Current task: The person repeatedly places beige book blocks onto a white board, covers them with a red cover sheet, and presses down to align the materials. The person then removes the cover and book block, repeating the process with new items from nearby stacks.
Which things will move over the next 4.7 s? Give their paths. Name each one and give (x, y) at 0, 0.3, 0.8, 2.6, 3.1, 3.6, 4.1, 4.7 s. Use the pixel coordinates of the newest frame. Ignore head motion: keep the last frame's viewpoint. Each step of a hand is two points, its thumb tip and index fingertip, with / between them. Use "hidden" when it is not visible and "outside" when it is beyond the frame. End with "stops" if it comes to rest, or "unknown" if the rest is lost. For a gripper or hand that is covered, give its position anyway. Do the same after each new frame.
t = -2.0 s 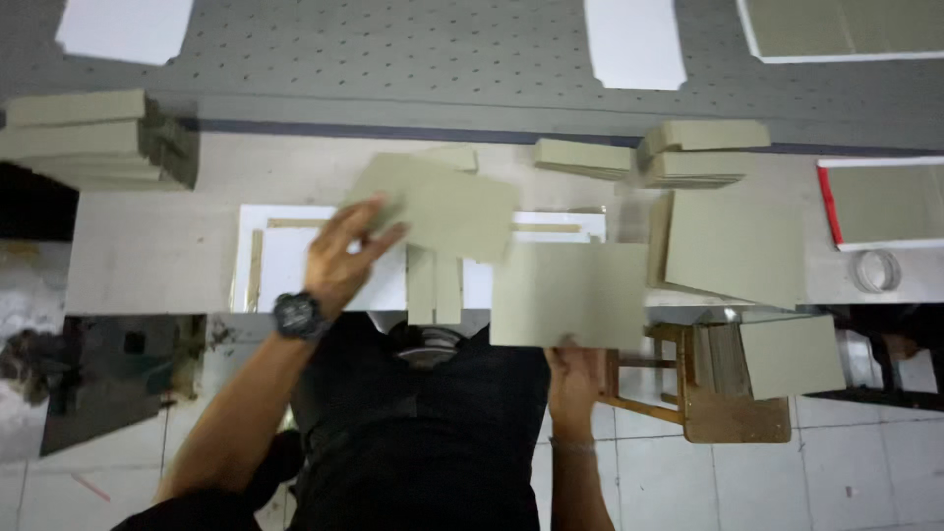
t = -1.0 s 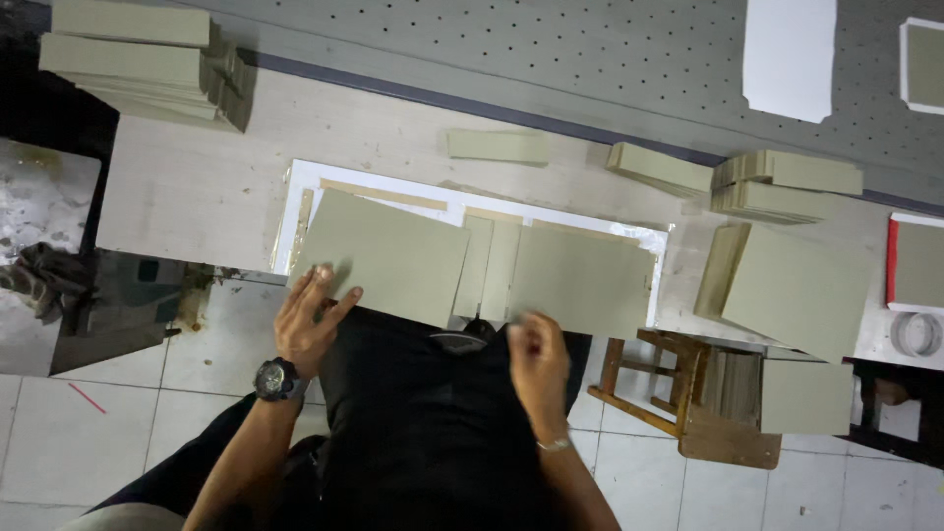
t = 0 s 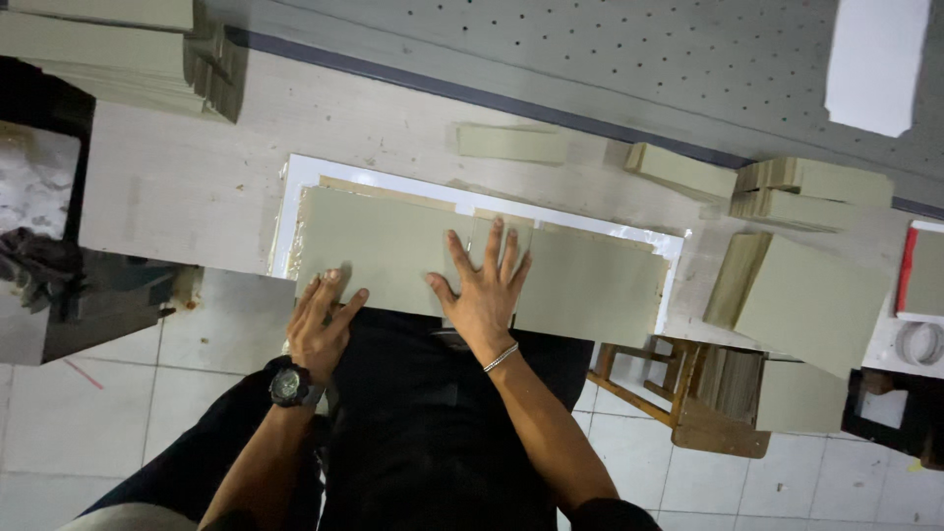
red cover sheet with white back: outside outside outside (711, 87) (756, 204) (548, 321) (483, 298) (487, 284)
left hand: (337, 300)/(367, 290) (338, 296)/(367, 287) (351, 293)/(374, 281) (457, 230)/(438, 178) (495, 193)/(457, 156) (349, 235)/(337, 211) (305, 231)/(312, 196) (307, 227)/(317, 199)
right hand: (426, 275)/(451, 231) (430, 275)/(454, 234) (445, 263)/(465, 221) (870, 20)/(929, 4) unknown

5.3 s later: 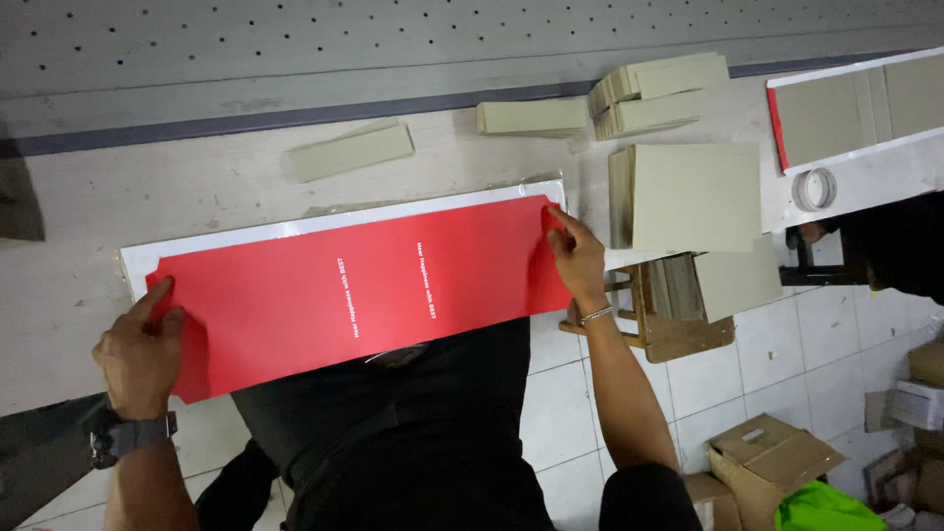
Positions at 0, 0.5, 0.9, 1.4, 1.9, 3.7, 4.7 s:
red cover sheet with white back: (383, 289) (395, 283) outside stops
narrow beige spine strip: (351, 152) (351, 152) (351, 152) (351, 152) (351, 152) (351, 152) (435, 130)
left hand: (173, 315)/(165, 282) (197, 304)/(170, 283) (220, 299)/(159, 282) stops
right hand: (553, 233)/(551, 207) (546, 233)/(553, 201) (256, 307)/(269, 252) (477, 245)/(506, 208) (326, 288)/(344, 237) outside (444, 190)/(467, 164)

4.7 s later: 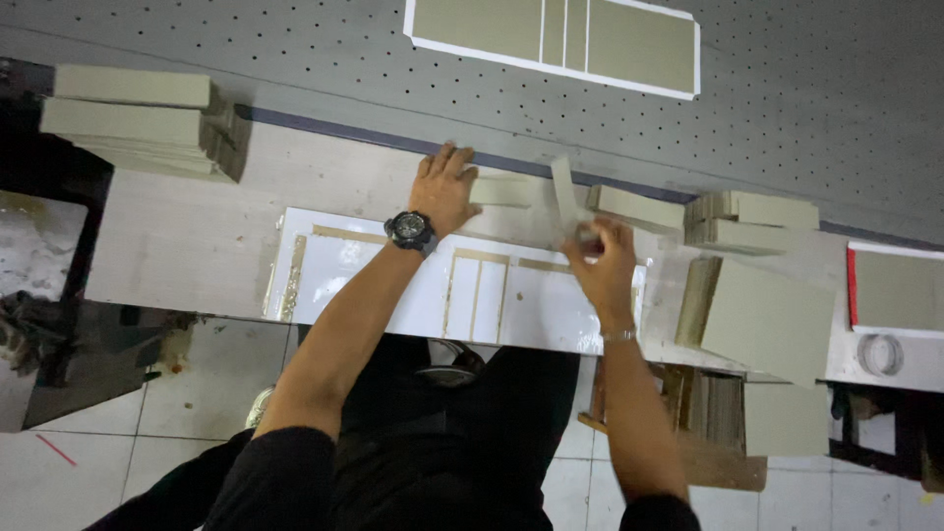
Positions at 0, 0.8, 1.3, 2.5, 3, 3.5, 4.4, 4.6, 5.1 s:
narrow beige spine strip: (501, 192) (458, 312) (462, 316) (465, 306) stops
narrow beige spine strip: (565, 195) (490, 316) (490, 320) (492, 310) stops
large beige board: (767, 320) (767, 320) (767, 320) (799, 331) (886, 413) outside (568, 323) (569, 320) (574, 317)
large beige board: hidden hidden hidden hidden (792, 323) (792, 320) (387, 293) (372, 308) (378, 300)
left hand: (477, 209)/(476, 174) (443, 330)/(438, 335) (473, 340)/(469, 284) (685, 357)/(722, 313) (756, 405)/(793, 333) (743, 340)/(760, 325) (347, 344)/(381, 331) (337, 356)/(370, 347) (343, 356)/(373, 343)
right hand: (558, 244)/(584, 229) (470, 345)/(490, 325) (484, 324)/(495, 296) (749, 373)/(789, 345) (843, 451)/(868, 425) (856, 520)/(855, 530) (561, 355)/(564, 352) (563, 349)/(567, 347) (515, 374)/(519, 371)

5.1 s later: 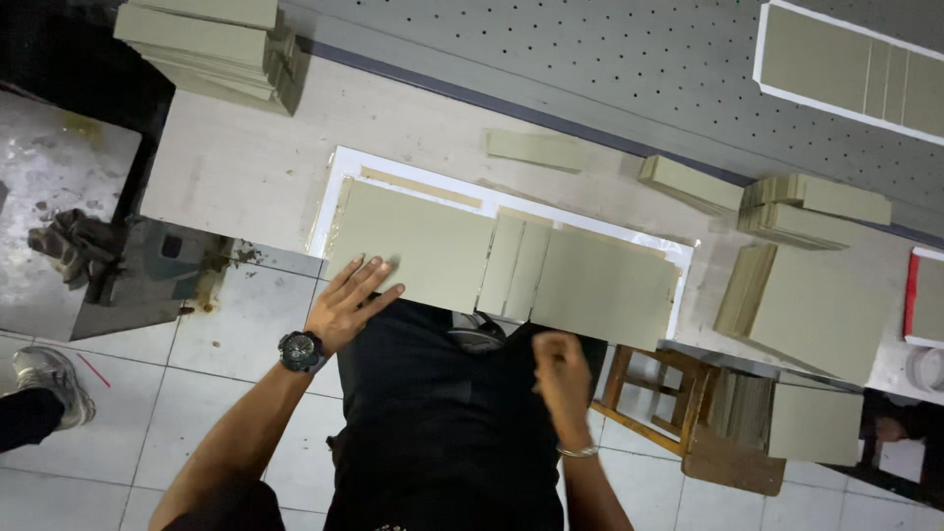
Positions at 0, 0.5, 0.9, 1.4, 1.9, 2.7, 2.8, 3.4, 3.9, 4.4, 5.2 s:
left hand: (375, 295)/(405, 287) (375, 280)/(405, 276) (398, 285)/(409, 275) (510, 254)/(519, 226) (468, 213)/(469, 180) (462, 216)/(456, 179) (461, 217)/(453, 178) (463, 219)/(452, 182) (462, 222)/(451, 179) (462, 221)/(447, 175) (512, 171)/(514, 130)
right hand: (540, 339)/(544, 337) (462, 264)/(483, 233) (509, 250)/(524, 218) (563, 271)/(584, 245) (560, 267)/(584, 241) (366, 52)/outside (356, 41)/outside outside (453, 66)/outside (526, 23)/outside (527, 149)/(591, 62)

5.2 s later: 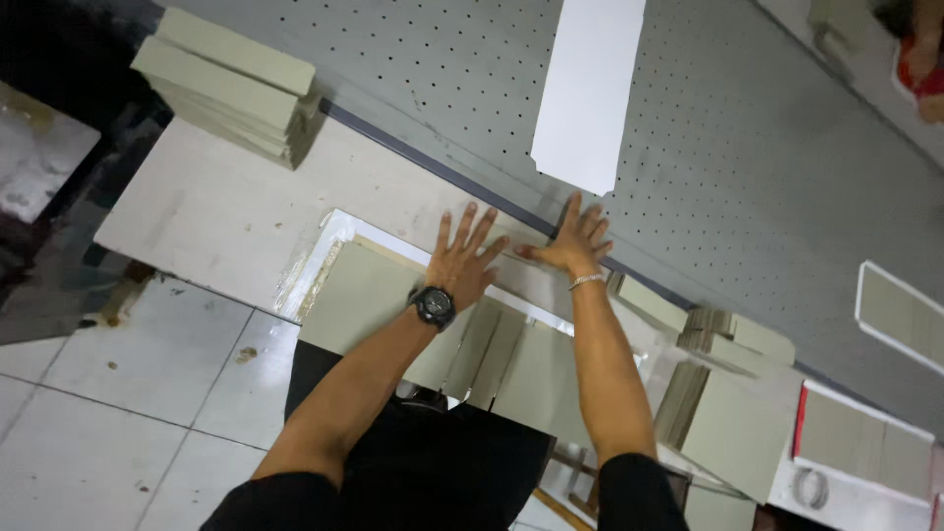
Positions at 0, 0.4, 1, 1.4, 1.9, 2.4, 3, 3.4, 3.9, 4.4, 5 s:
red cover sheet with white back: (590, 81) (590, 81) (633, 92) (650, 83) (623, 243) (599, 380) (484, 384) (480, 377) (478, 368) (478, 364) (481, 360)
left hand: (498, 273)/(506, 238) (499, 270)/(506, 238) (515, 262)/(514, 227) (480, 244)/(477, 217) (548, 223)/(486, 198) (405, 275)/(390, 255) (317, 276)/(343, 255) (315, 275)/(342, 254) (317, 269)/(341, 251) (313, 269)/(333, 249) (341, 272)/(344, 253)
right hand: (514, 256)/(580, 193) (557, 268)/(605, 190) (569, 206)/(615, 167) (684, 141)/(708, 101) unknown

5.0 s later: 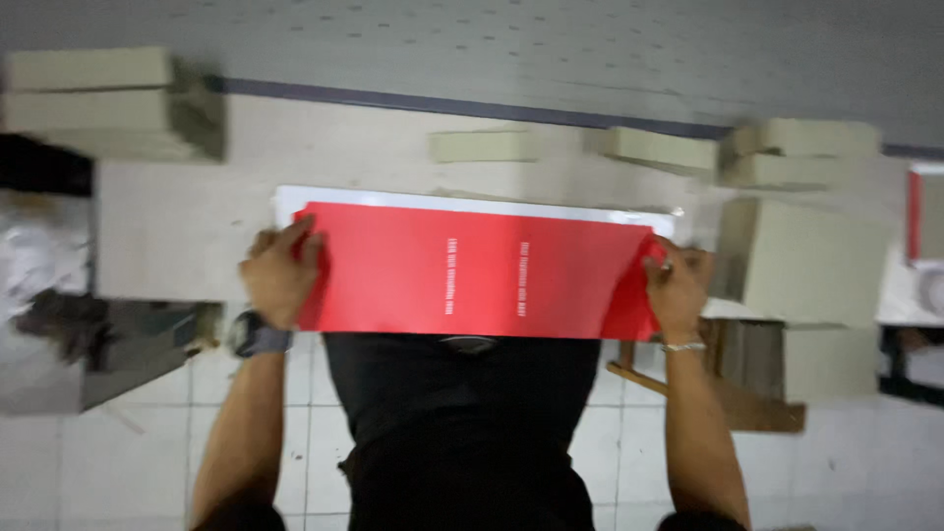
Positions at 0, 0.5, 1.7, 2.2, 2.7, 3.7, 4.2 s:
red cover sheet with white back: (487, 274) (480, 276) (480, 276) (480, 276) (484, 274) outside outside
narrow beige spine strip: (482, 146) (482, 146) (482, 146) (482, 146) (482, 146) (482, 146) (543, 129)
left hand: (314, 240)/(308, 221) (358, 246)/(306, 219) (352, 248)/(308, 220) (364, 334)/(333, 278) (299, 304)/(302, 286) (387, 131)/(378, 108) (464, 163)/(451, 121)
right hand: (648, 257)/(659, 235) (364, 268)/(389, 220) (430, 262)/(466, 220) (535, 326)/(578, 276) (667, 306)/(659, 295) (501, 170)/(503, 131) (545, 169)/(572, 141)

